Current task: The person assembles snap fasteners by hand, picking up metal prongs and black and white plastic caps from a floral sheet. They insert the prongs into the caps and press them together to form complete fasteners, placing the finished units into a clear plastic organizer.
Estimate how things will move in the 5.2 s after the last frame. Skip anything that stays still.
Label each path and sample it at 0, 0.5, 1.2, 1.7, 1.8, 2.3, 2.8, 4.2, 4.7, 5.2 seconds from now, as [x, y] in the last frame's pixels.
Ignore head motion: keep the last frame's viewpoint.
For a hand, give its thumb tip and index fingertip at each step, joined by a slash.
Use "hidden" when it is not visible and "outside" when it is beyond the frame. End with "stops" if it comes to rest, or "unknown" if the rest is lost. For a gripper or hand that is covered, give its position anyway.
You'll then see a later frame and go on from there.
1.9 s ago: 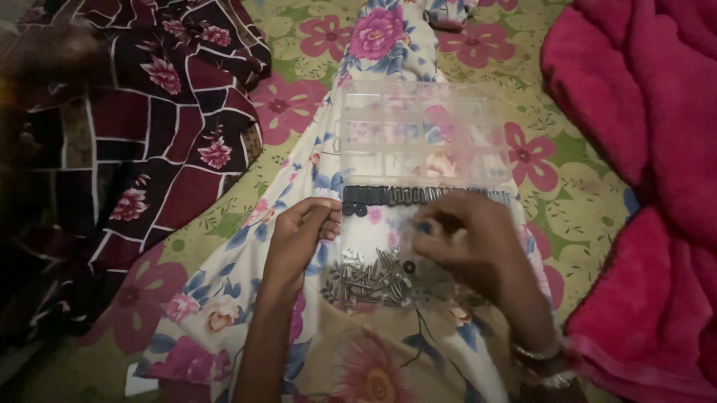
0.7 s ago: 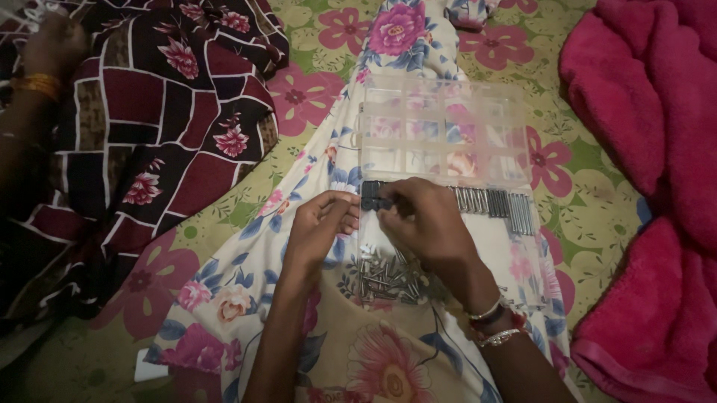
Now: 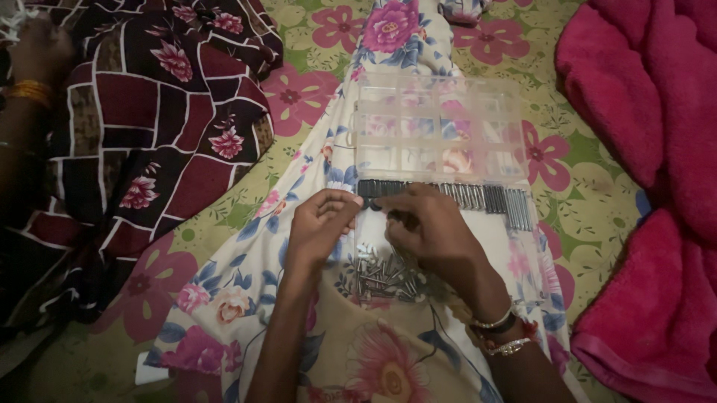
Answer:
left hand: [358, 204]/[356, 202] [358, 204]/[357, 201] [361, 212]/[351, 190] [362, 214]/[353, 191] [363, 216]/[354, 191] [363, 215]/[354, 191] [362, 217]/[365, 193] [365, 220]/[359, 186] stops
right hand: [392, 228]/[380, 201] [391, 228]/[382, 204] [396, 230]/[389, 212] stops

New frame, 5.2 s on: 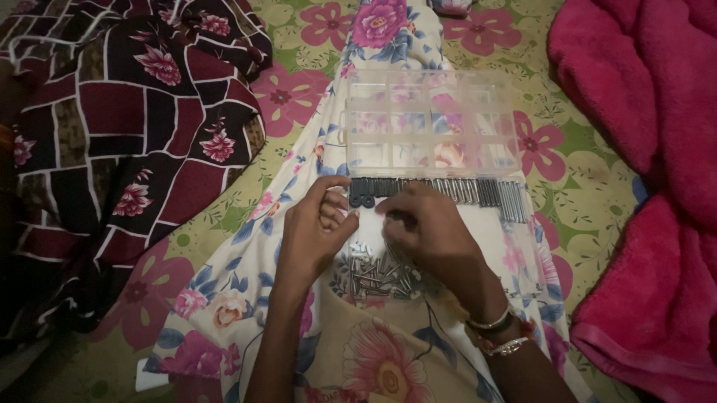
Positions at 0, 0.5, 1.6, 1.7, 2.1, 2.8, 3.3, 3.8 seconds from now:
black plastic ring cap: hidden [383, 214] [358, 218] stops
left hand: [356, 217]/[348, 183] [344, 204]/[345, 183] [341, 203]/[346, 187] stops
right hand: [389, 225]/[380, 209] [383, 225]/[381, 205] [365, 237]/[368, 228] [367, 237]/[368, 227] [365, 235]/[366, 224] [366, 230]/[366, 222] [412, 214]/[407, 211] [427, 264]/[419, 250]

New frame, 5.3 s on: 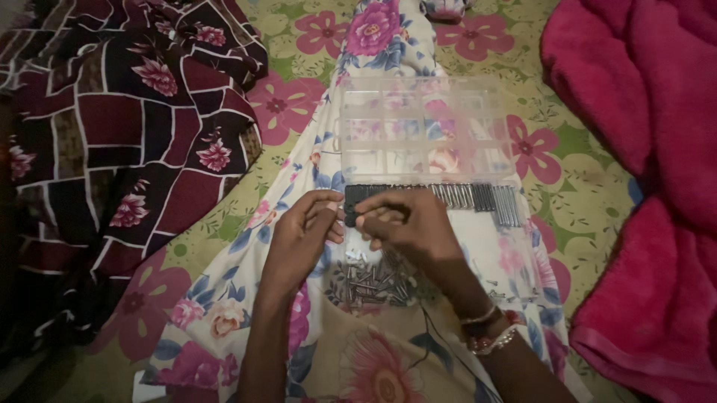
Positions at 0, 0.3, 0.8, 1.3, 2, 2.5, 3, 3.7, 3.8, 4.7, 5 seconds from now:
left hand: [331, 211]/[342, 199] [333, 212]/[342, 199] [331, 210]/[342, 200] [335, 212]/[342, 196] [352, 231]/[348, 197] [329, 210]/[335, 190] [280, 215]/[291, 214] [272, 231]/[277, 230] [260, 222]/[264, 215] [339, 227]/[338, 186] [327, 219]/[337, 187]
right hand: [361, 222]/[357, 214] [359, 222]/[359, 217] [362, 226]/[359, 219] [382, 219]/[379, 209] [385, 219]/[383, 198] [430, 211]/[426, 195] [465, 236]/[461, 218] [472, 238]/[469, 223] [473, 239]/[470, 224] [468, 244]/[461, 226] [446, 253]/[435, 237]

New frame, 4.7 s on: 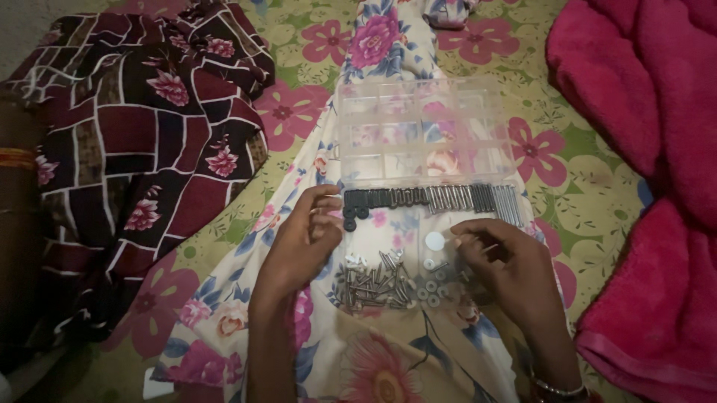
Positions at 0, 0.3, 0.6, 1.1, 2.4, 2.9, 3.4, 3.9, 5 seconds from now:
left hand: [338, 231]/[337, 191] [326, 224]/[336, 192] [327, 220]/[337, 195] [326, 217]/[336, 198] [327, 217]/[340, 204] [403, 259]/[405, 232] [410, 274]/[399, 276] [357, 234]/[355, 222] [351, 229]/[343, 201]
right hand: [466, 248]/[460, 229] [444, 257]/[433, 241] [434, 278]/[433, 268] [387, 271]/[383, 250] [411, 283]/[407, 276] [424, 265]/[418, 255] [425, 266]/[419, 253] [432, 257]/[422, 253] [400, 266]/[396, 260]

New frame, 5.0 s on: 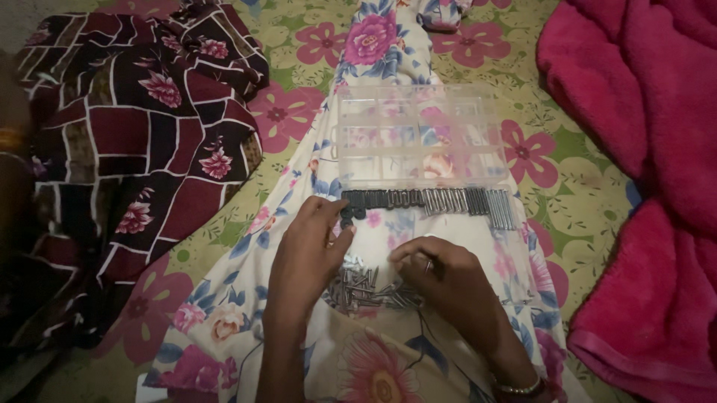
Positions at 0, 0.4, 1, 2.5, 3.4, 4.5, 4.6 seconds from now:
black plastic ring cap: [346, 213] [348, 214] [348, 226] [355, 231] hidden hidden hidden
black plastic ring cap: [360, 214] [360, 214] [360, 214] [388, 222] hidden hidden hidden
black plastic ring cap: [346, 223] [347, 225] [355, 246] [353, 247] [352, 252] hidden hidden
left hand: [353, 231]/[344, 202] [355, 236]/[346, 207] [361, 230]/[351, 218] [333, 236]/[347, 222] [318, 222]/[332, 211] stops
right hand: [402, 267]/[397, 261] [401, 268]/[396, 264] [402, 267]/[397, 265] [389, 237]/[379, 218] [352, 243]/[354, 240] [351, 252]/[355, 234] [351, 251]/[355, 236]

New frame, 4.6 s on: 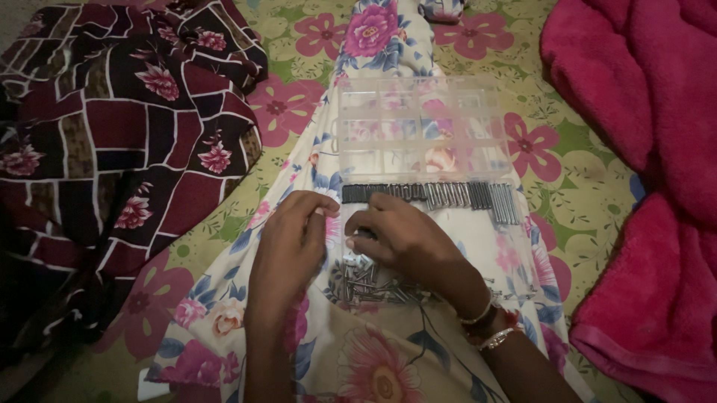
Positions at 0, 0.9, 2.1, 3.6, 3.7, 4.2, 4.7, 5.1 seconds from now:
left hand: [315, 212]/[329, 205] [318, 213]/[331, 206] [331, 215]/[337, 208] stops
right hand: [351, 246]/[354, 231] [398, 241]/[401, 233] [350, 213]/[355, 218] [357, 231]/[349, 216] [357, 230]/[349, 214] [357, 226]/[349, 211] [359, 222]/[349, 208] [400, 254]/[395, 243]

